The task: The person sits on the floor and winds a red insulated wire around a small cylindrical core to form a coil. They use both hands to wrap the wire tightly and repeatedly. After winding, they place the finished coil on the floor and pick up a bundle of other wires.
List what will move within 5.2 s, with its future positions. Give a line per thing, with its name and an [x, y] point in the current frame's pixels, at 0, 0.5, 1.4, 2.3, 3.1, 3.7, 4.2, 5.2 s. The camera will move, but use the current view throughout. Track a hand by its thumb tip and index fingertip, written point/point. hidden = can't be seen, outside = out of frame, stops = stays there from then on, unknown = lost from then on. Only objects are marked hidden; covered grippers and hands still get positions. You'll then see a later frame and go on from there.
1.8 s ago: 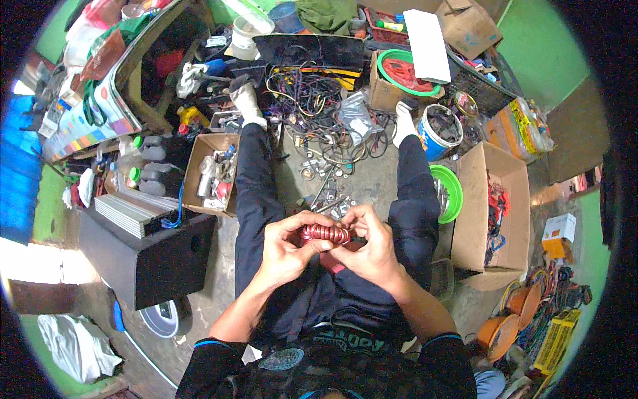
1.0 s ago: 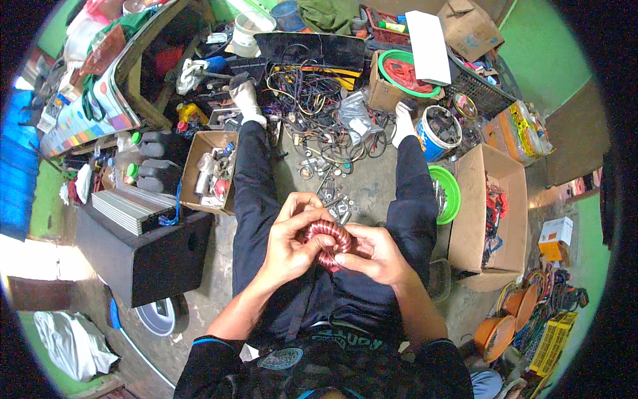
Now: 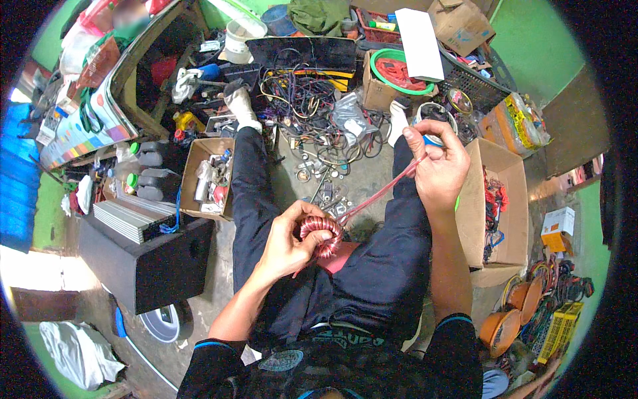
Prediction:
copper wire ring coil: [320, 235] [314, 232] [326, 240] [323, 228] [328, 232] [335, 232] [335, 262] [325, 255]
left hand: [328, 236]/[321, 219] [323, 228]/[314, 215] [339, 240]/[329, 220] [331, 227]/[325, 205] [333, 233]/[332, 216] [350, 241]/[344, 225] [344, 251]/[343, 236] [333, 255]/[319, 244]
right hand: [409, 130]/[414, 131] [388, 200]/[373, 178] [354, 229]/[353, 219] [339, 258]/[338, 247] [327, 235]/[337, 205] [331, 241]/[333, 220] [359, 286]/[337, 261] [346, 247]/[337, 245]

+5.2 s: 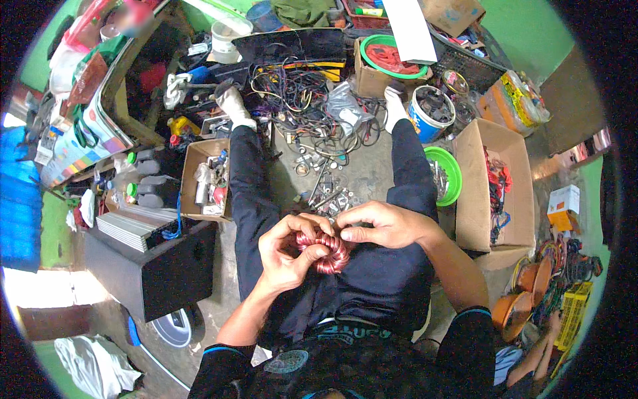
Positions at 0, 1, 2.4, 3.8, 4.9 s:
copper wire ring coil: [323, 250] [319, 224] [327, 212] [305, 203] [324, 187]
left hand: [331, 250]/[316, 239] [325, 220]/[323, 206] [342, 217]/[329, 198] [312, 198]/[303, 186] [327, 179]/[321, 165]
right hand: [344, 240]/[336, 238] [348, 240]/[349, 231] [337, 230]/[328, 210] [378, 239]/[374, 217] [346, 222]/[342, 200]

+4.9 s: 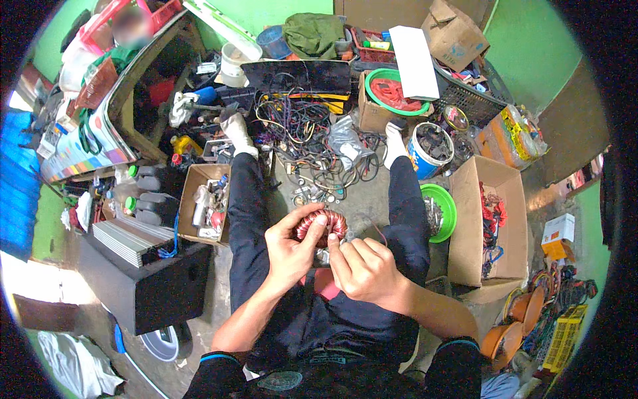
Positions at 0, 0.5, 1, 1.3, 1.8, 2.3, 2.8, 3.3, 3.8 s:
copper wire ring coil: [322, 227] [317, 229] [322, 232] [339, 247] [329, 278] [303, 237] [305, 242] [312, 248] [323, 238]
left hand: [325, 220]/[320, 206] [328, 229]/[319, 211] [337, 238]/[330, 218] [338, 249]/[336, 231] [334, 279]/[336, 259] [313, 241]/[312, 225] [312, 238]/[308, 219] [327, 247]/[321, 228] [329, 238]/[322, 215]
right hand: [340, 262]/[338, 241] [336, 241]/[343, 225] [338, 231]/[337, 209] [337, 261]/[333, 232] [375, 217]/[399, 212] [357, 243]/[385, 235] [339, 285]/[349, 291] [322, 300]/[321, 293] [339, 256]/[350, 225]

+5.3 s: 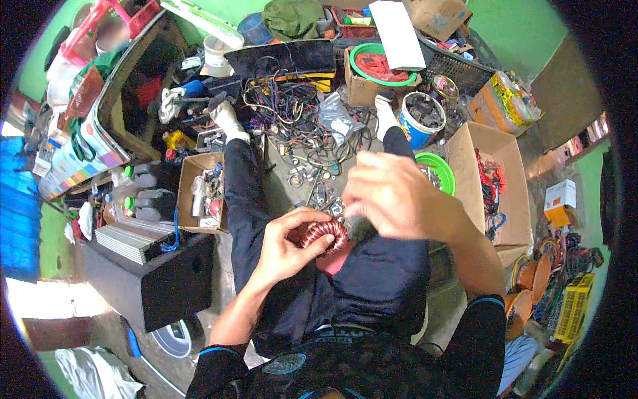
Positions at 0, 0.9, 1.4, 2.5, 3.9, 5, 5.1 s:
copper wire ring coil: [325, 237] [325, 239] [327, 232] [332, 245] [324, 231] [343, 230] [342, 233]
left hand: [330, 238]/[329, 219] [336, 238]/[331, 220] [338, 235]/[331, 213] [336, 246]/[333, 226] [325, 225]/[323, 211] [346, 241]/[342, 221] [343, 241]/[340, 222]
right hand: [355, 212]/[359, 199] [360, 257]/[353, 240] [347, 264]/[346, 252] [337, 260]/[329, 240] [331, 272]/[327, 264] [341, 229]/[343, 207] [340, 237]/[338, 214]

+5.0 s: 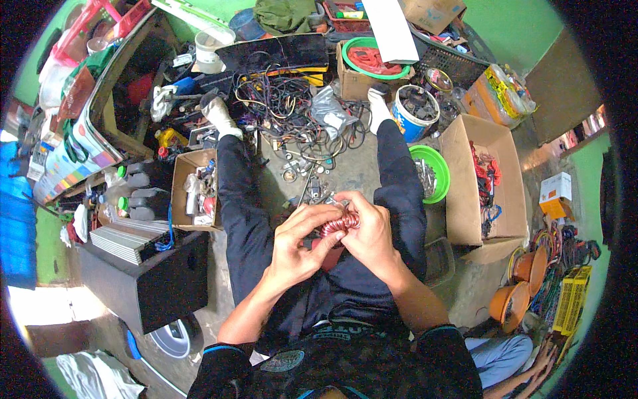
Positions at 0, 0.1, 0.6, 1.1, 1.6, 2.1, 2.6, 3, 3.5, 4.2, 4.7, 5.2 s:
copper wire ring coil: [338, 224] [336, 227] [330, 242] [332, 243] [325, 241] [325, 239] [331, 246] [329, 248] [328, 245] [329, 244] [325, 244] [323, 245]
left hand: [341, 235]/[337, 215] [338, 235]/[334, 216] [332, 245]/[335, 224] [338, 237]/[339, 216] [329, 226]/[327, 205] [335, 233]/[332, 210] [337, 238]/[335, 219] [335, 237]/[329, 205] [335, 235]/[330, 221] [332, 229]/[325, 222] [340, 237]/[327, 227] [336, 243]/[324, 236]
right hand: [335, 223]/[338, 200] [334, 231]/[332, 207] [350, 212]/[341, 192] [350, 220]/[347, 212] [340, 233]/[335, 229] [343, 232]/[347, 231] [347, 226]/[347, 212] [347, 226]/[344, 211] [348, 218]/[343, 214] [352, 231]/[356, 217] [353, 237]/[357, 225] [347, 237]/[353, 226]

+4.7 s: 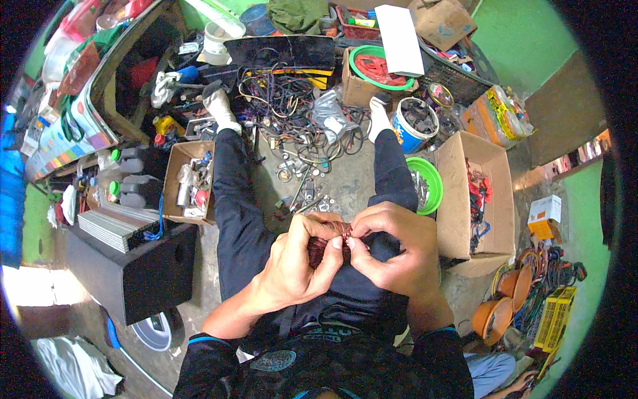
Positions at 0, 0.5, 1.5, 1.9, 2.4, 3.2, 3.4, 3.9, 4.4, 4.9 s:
copper wire ring coil: [328, 246] [326, 247] [322, 240] [321, 244] [332, 219] [375, 175] [374, 179] [359, 180] [362, 172] [488, 171]
left hand: [343, 240]/[331, 230] [338, 246]/[327, 238] [327, 231]/[320, 225] [319, 229]/[316, 221] [334, 212]/[334, 206] [363, 180]/[360, 168] [358, 187]/[360, 170] [356, 182]/[356, 168] [348, 168]/[349, 160] [298, 138]/[305, 137]
right hand: [355, 241]/[362, 230] [350, 241]/[358, 230] [352, 237]/[362, 228] [340, 254]/[344, 205] [341, 219]/[343, 186] [385, 181]/[391, 164] [386, 184]/[389, 167] [369, 183]/[374, 165] [375, 171]/[375, 158] [480, 182]/[479, 179]

